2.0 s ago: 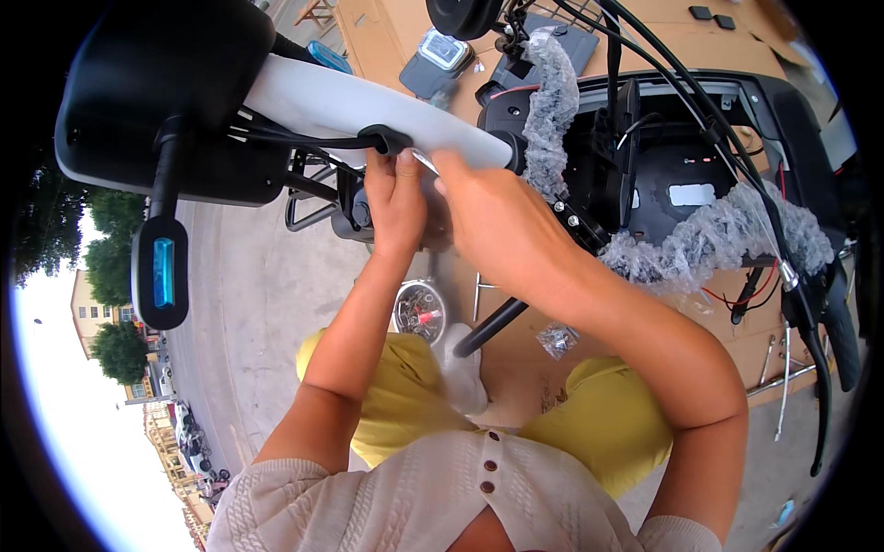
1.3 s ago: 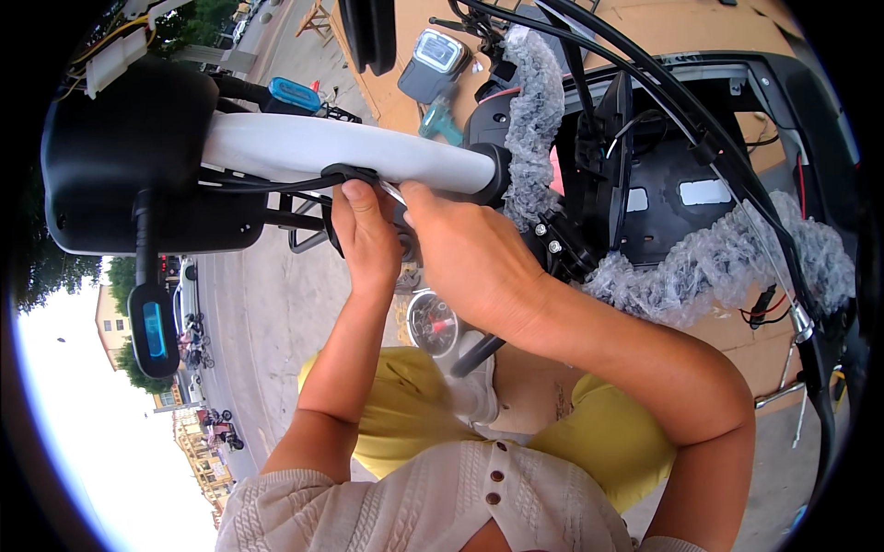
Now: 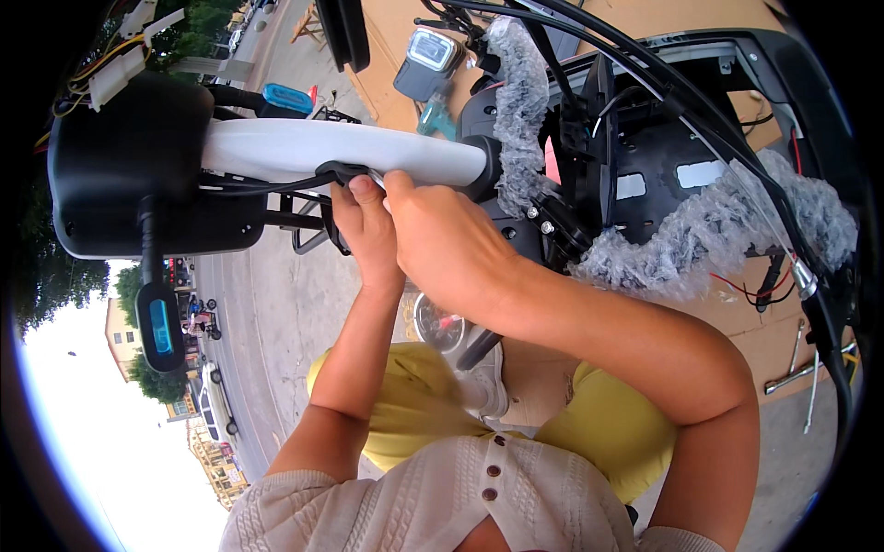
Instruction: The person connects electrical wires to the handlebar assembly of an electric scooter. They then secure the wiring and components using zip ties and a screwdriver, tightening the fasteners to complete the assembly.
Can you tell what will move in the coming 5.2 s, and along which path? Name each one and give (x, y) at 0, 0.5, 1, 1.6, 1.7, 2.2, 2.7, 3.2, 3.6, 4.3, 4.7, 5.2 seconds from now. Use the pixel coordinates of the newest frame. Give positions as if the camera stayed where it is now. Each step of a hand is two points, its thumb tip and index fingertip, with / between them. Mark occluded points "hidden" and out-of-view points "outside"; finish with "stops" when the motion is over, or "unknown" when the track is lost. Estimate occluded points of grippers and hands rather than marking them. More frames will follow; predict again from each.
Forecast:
black-handled screwdriver: (439, 237) (442, 241) (445, 234) (444, 237) (445, 237) (469, 256) (455, 268) (455, 243) (451, 243) (452, 237) (454, 245) (454, 234)
left hand: (352, 171)/(383, 172) (347, 175)/(375, 165) (342, 179)/(377, 157) (336, 183)/(373, 151) (338, 181)/(375, 150) (346, 183)/(370, 156) (344, 181)/(374, 155) (355, 177)/(368, 151) (356, 180)/(379, 161) (348, 178)/(375, 146) (347, 173)/(387, 153) (344, 175)/(378, 144)
right hand: (406, 215)/(411, 208) (416, 223)/(418, 203) (416, 214)/(421, 200) (409, 211)/(417, 203) (406, 212)/(414, 205) (395, 198)/(405, 214) (391, 196)/(395, 213) (402, 201)/(410, 200) (395, 200)/(411, 202) (411, 211)/(419, 200) (388, 193)/(409, 202) (407, 203)/(412, 193)

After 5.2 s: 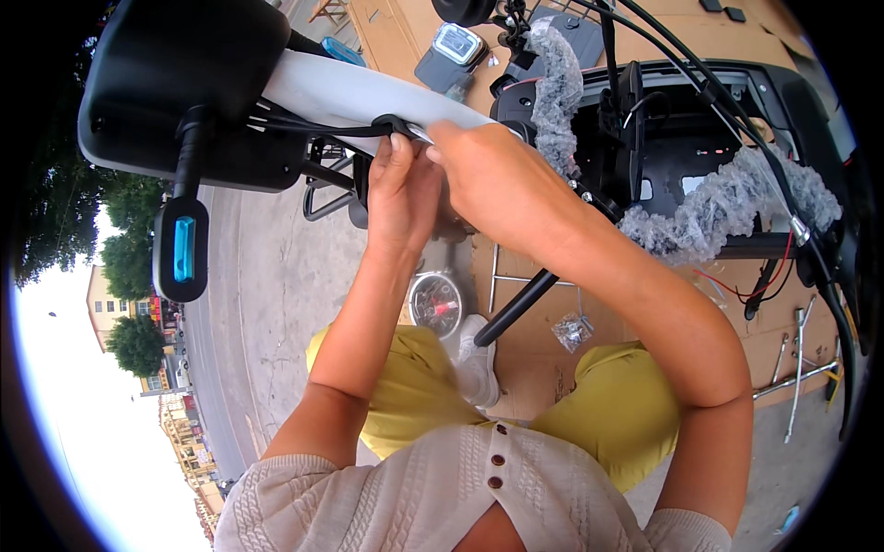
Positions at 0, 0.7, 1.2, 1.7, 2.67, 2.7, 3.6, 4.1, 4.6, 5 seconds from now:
black-handled screwdriver: (490, 201) (520, 217) (522, 214) (492, 162) (448, 200) (438, 204) (462, 190) outside (758, 444) (748, 381)
left hand: (390, 133)/(420, 113) (397, 136)/(412, 121) (430, 125)/(421, 115) (404, 125)/(442, 94) (414, 108)/(456, 85) (411, 108)/(455, 84) (426, 107)/(455, 84) (430, 103)/(436, 81) (435, 101)/(438, 119) (401, 101)/(405, 91)
right hand: (451, 166)/(454, 159) (478, 181)/(487, 174) (475, 167)/(489, 168) (417, 138)/(450, 85) (435, 112)/(458, 110) (430, 110)/(456, 121) (435, 95)/(458, 94) (784, 438)/(787, 362) (802, 331)/(793, 302) (768, 353)/(764, 354)

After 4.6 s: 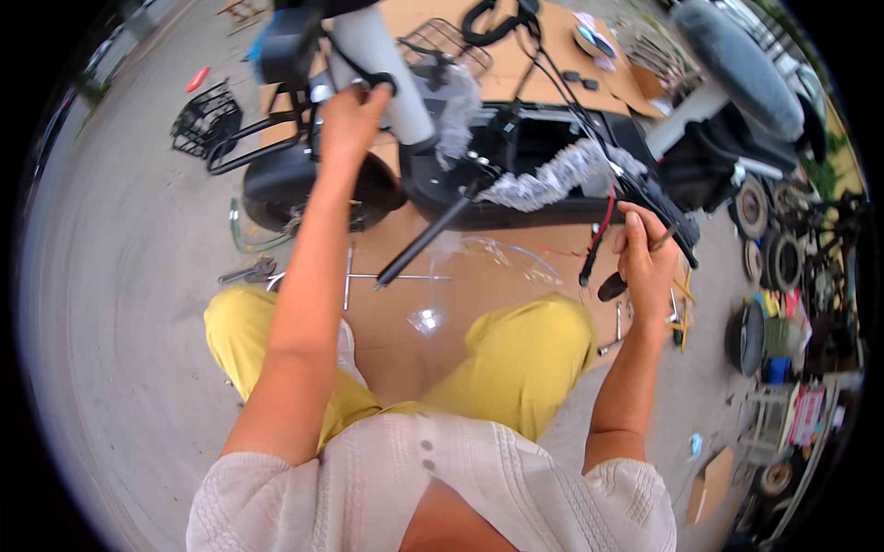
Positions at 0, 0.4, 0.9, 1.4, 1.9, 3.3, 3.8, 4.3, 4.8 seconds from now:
black-handled screwdriver: (637, 265) (594, 340) (581, 306) (589, 291) stops
left hand: (388, 86)/(371, 105) (351, 82)/(347, 79) (368, 86)/(364, 80) (395, 100)/(386, 73) (401, 97)/(390, 71) (393, 92)/(391, 77) (378, 89)/(397, 83) (384, 157)/(395, 148) (322, 223)/(334, 220)
right hand: (632, 215)/(622, 208) (605, 316)/(602, 318) (586, 304)/(591, 306) (483, 129)/(479, 114) (410, 86)/(415, 66) (416, 89)/(428, 69) (400, 102)/(416, 61) (376, 109)/(403, 57) (397, 89)/(403, 50)

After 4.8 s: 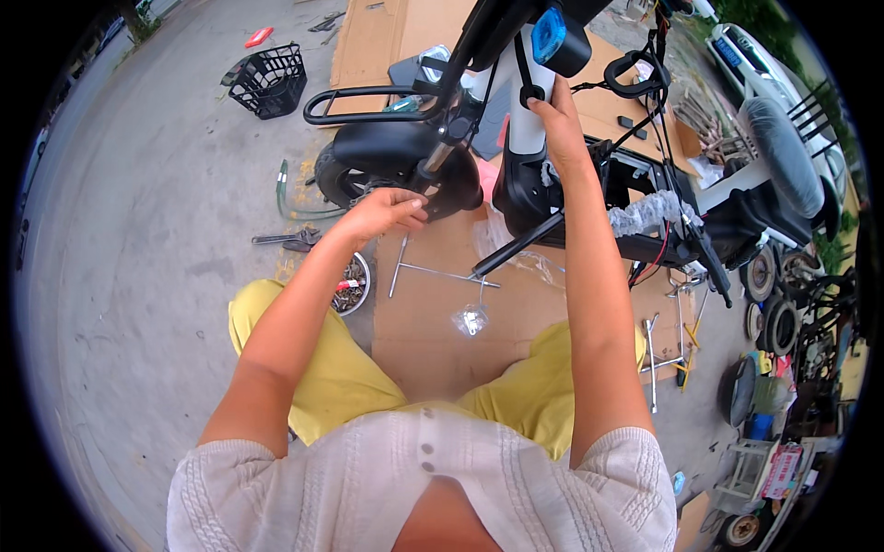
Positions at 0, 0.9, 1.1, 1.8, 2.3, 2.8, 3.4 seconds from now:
left hand: (420, 202)/(424, 202) (356, 153)/(366, 152) (356, 156)/(368, 157) (339, 127)/(358, 127) (318, 108)/(331, 111) (340, 114)/(357, 119) (337, 166)/(334, 162)
right hand: (530, 102)/(537, 68) (559, 54)/(564, 53) (538, 28)/(537, 27) (502, 30)/(526, 30) (490, 24)/(524, 26) (511, 28)/(538, 27) (578, 49)/(595, 29)

